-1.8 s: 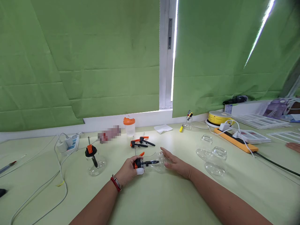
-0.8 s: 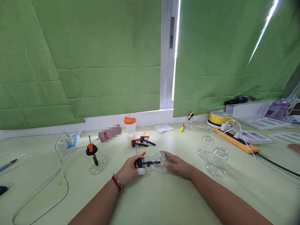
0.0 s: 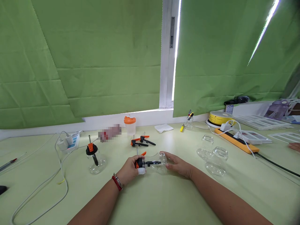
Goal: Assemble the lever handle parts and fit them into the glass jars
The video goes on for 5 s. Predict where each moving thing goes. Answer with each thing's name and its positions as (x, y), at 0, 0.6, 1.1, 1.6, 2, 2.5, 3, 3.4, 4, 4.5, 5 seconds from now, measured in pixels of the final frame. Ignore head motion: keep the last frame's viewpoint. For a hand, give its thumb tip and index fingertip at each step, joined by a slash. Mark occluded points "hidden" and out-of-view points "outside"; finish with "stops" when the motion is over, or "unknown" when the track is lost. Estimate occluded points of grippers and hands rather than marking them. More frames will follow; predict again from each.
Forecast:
right hand: (166, 166)/(160, 152) (166, 158)/(160, 153) (165, 160)/(159, 154) (165, 165)/(161, 149) (164, 165)/(160, 152) (165, 165)/(163, 147) (164, 162)/(160, 153) (165, 161)/(161, 150) (165, 161)/(160, 153) (164, 166)/(162, 148) (165, 156)/(157, 160)

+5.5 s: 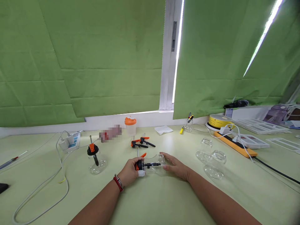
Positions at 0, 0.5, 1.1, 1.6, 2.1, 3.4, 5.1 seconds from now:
black and orange lever lid: (142, 164) (142, 165) (141, 163) (125, 152) (116, 147) (108, 143) (109, 147)
clear glass jar: (156, 164) (156, 165) (156, 163) (134, 158) (122, 153) hidden (112, 157)
black and orange lever lid: (145, 141) (145, 141) (145, 141) (145, 141) (145, 141) (156, 154) (140, 165)
left hand: (148, 174)/(146, 160) (148, 175)/(147, 162) (145, 171)/(146, 158) (131, 154)/(124, 143) (119, 147)/(114, 139) (126, 150)/(123, 139) (140, 170)/(139, 159)
right hand: (164, 166)/(160, 154) (163, 161)/(158, 162) (164, 165)/(160, 152) (161, 176)/(158, 154) (159, 175)/(155, 163) (164, 166)/(162, 170) (207, 170)/(217, 163)

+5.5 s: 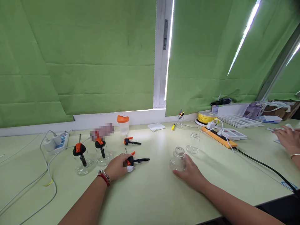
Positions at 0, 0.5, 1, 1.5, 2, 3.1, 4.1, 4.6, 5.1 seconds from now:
clear glass jar: (178, 160) (157, 144) (160, 151) (161, 155) (156, 158) (152, 159) (152, 160) (152, 162) (149, 156)
left hand: (132, 167)/(133, 157) (131, 164)/(132, 154) (131, 164)/(132, 154) (132, 164)/(133, 154) (136, 166)/(137, 155) (141, 166)/(141, 155) (142, 169)/(142, 156) (142, 169)/(143, 155) (139, 164)/(139, 153)
right hand: (176, 169)/(178, 156) (157, 151)/(159, 139) (165, 160)/(160, 144) (167, 165)/(161, 147) (160, 169)/(155, 150) (154, 171)/(151, 150) (154, 156)/(152, 150) (157, 157)/(154, 156) (157, 159)/(152, 147)

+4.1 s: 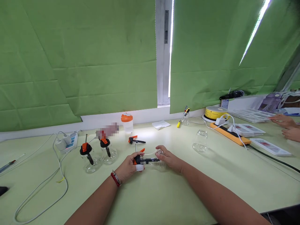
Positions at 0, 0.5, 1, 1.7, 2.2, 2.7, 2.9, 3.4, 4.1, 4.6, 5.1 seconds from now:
right hand: (157, 156)/(156, 149) (161, 156)/(158, 155) (161, 158)/(156, 146) (162, 148)/(154, 154) (162, 149)/(156, 156) (163, 160)/(156, 149) (162, 150)/(155, 155) (162, 162)/(156, 145) (163, 164)/(157, 145) (162, 153)/(155, 155) (163, 162)/(157, 149)

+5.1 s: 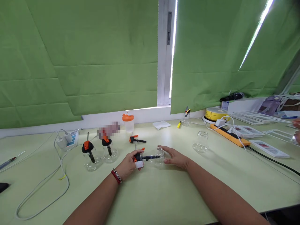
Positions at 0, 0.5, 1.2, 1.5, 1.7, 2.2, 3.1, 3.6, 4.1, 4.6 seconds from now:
black and orange lever lid: (140, 157) (140, 157) (140, 158) (140, 157) (141, 158) (140, 156) (140, 158) (150, 140) (172, 129) (177, 126)
clear glass jar: (155, 156) (154, 157) (154, 157) (154, 156) (155, 159) (154, 156) (154, 157) (160, 146) (171, 139) (176, 136)
left hand: (146, 164)/(146, 152) (145, 164)/(145, 152) (146, 164)/(146, 152) (145, 163)/(145, 151) (147, 166)/(146, 153) (145, 163)/(145, 152) (146, 164)/(145, 153) (146, 160)/(138, 141) (140, 161)/(137, 145) (141, 158)/(140, 151)
right hand: (164, 161)/(158, 148) (164, 154)/(157, 148) (164, 150)/(156, 149) (163, 163)/(158, 145) (162, 155)/(158, 156) (161, 167)/(158, 146) (161, 164)/(157, 147) (161, 154)/(161, 140) (169, 143)/(175, 135) (175, 139)/(182, 131)

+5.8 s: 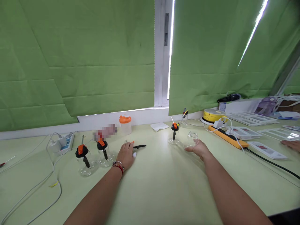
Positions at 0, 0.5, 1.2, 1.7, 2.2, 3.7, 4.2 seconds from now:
black and orange lever lid: (136, 147) (138, 155) (136, 157) (136, 156) (142, 159) stops
clear glass jar: hidden (193, 131) (166, 149) (163, 155) (157, 158) stops
left hand: (134, 152)/(135, 143) (136, 160)/(139, 151) (135, 163)/(136, 152) (137, 161)/(136, 151) (144, 165)/(144, 153) (145, 162)/(146, 156) (145, 163)/(145, 156)

